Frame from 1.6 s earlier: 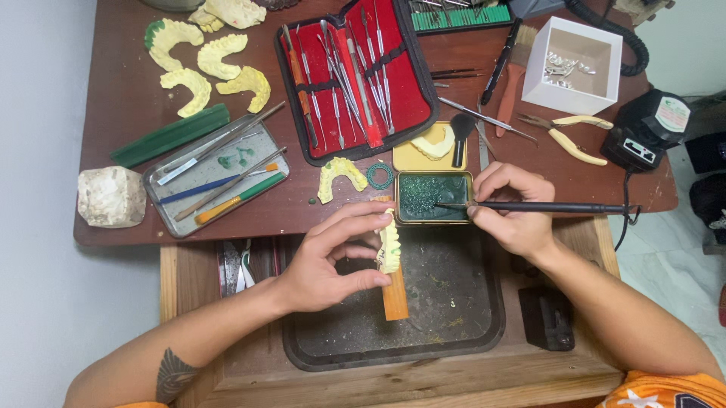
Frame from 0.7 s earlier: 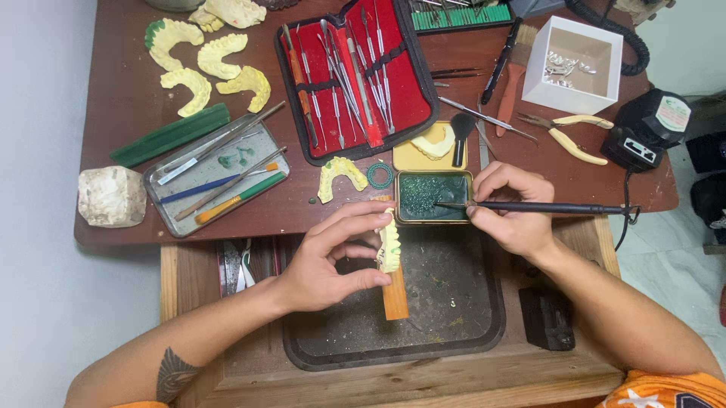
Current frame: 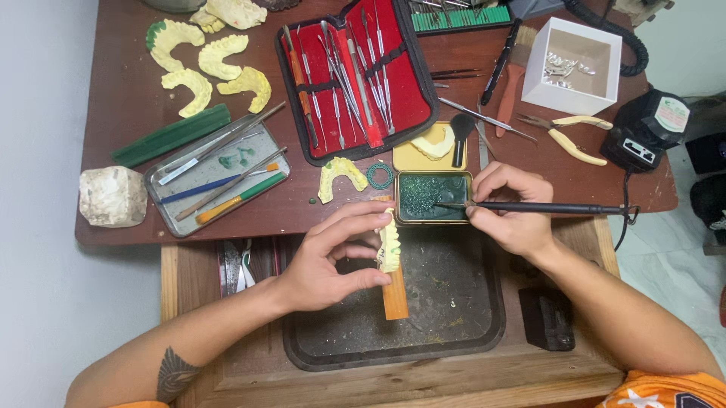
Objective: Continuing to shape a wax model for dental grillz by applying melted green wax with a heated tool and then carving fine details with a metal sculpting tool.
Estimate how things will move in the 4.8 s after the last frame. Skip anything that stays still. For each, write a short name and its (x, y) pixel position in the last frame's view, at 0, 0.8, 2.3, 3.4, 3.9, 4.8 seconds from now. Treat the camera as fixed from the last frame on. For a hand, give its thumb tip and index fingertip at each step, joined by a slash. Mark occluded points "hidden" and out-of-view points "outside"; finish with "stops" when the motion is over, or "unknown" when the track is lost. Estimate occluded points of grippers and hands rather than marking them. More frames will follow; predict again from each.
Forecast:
yellow dental cast with black writing: (388, 245) (389, 245) (391, 259) stops
black corded wax pen: (538, 206) (539, 207) (514, 264) stops
left hand: (391, 281)/(389, 217) (391, 282)/(389, 218) (386, 289)/(398, 232) stops
right hand: (463, 204)/(478, 203) (465, 203)/(479, 201) (450, 273)/(463, 263) stops

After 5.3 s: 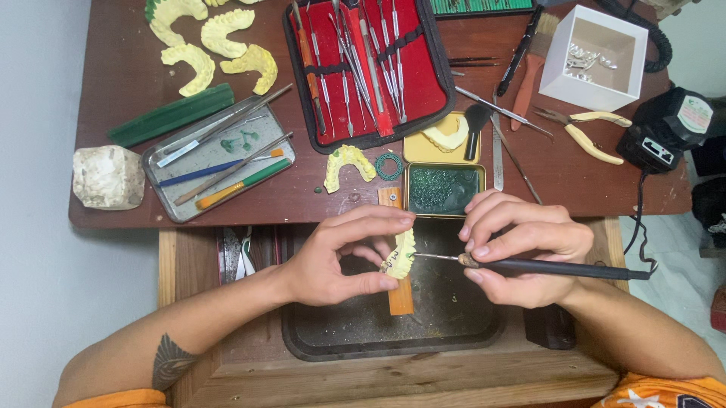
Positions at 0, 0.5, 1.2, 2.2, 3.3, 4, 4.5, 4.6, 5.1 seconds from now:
yellow dental cast with black writing: (402, 254) (402, 254) (401, 254) (402, 255) (401, 255) (401, 256) (392, 243) stops
black corded wax pen: (533, 265) (534, 266) (534, 266) (534, 267) (536, 264) (542, 265) (549, 210) (550, 204) (548, 202)
left hand: (396, 286)/(408, 226) (396, 287)/(408, 227) (397, 287)/(407, 227) (397, 286)/(408, 226) (396, 287)/(408, 227) (394, 290)/(405, 228) (390, 284)/(389, 206) (391, 285)/(389, 210) (398, 284)/(396, 207)
right hand: (464, 270)/(476, 263) (464, 269)/(477, 262) (464, 268)/(476, 261) (464, 269)/(477, 262) (464, 268)/(478, 261) (473, 268)/(488, 256) (488, 210)/(504, 189) (490, 203)/(504, 185) (484, 197)/(498, 186)

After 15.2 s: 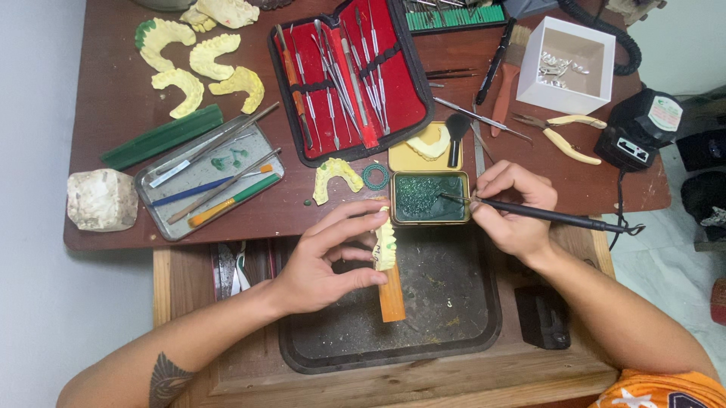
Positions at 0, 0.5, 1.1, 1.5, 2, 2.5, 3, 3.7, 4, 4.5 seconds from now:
yellow dental cast with black writing: (385, 243) (385, 242) (385, 243) (385, 242) (386, 242) (388, 259) stops
black corded wax pen: (534, 212) (532, 211) (532, 211) (533, 212) (548, 228) (509, 253) stops
left hand: (388, 281)/(385, 217) (387, 282)/(384, 217) (387, 281)/(384, 216) (387, 282)/(384, 217) (388, 281)/(386, 218) (385, 291)/(396, 234) stops
right hand: (469, 197)/(481, 198) (470, 197)/(481, 197) (469, 196)/(482, 198) (470, 196)/(480, 197) (479, 213)/(495, 208) (448, 274)/(466, 253) (452, 269)/(468, 249) (447, 273)/(462, 253) stops

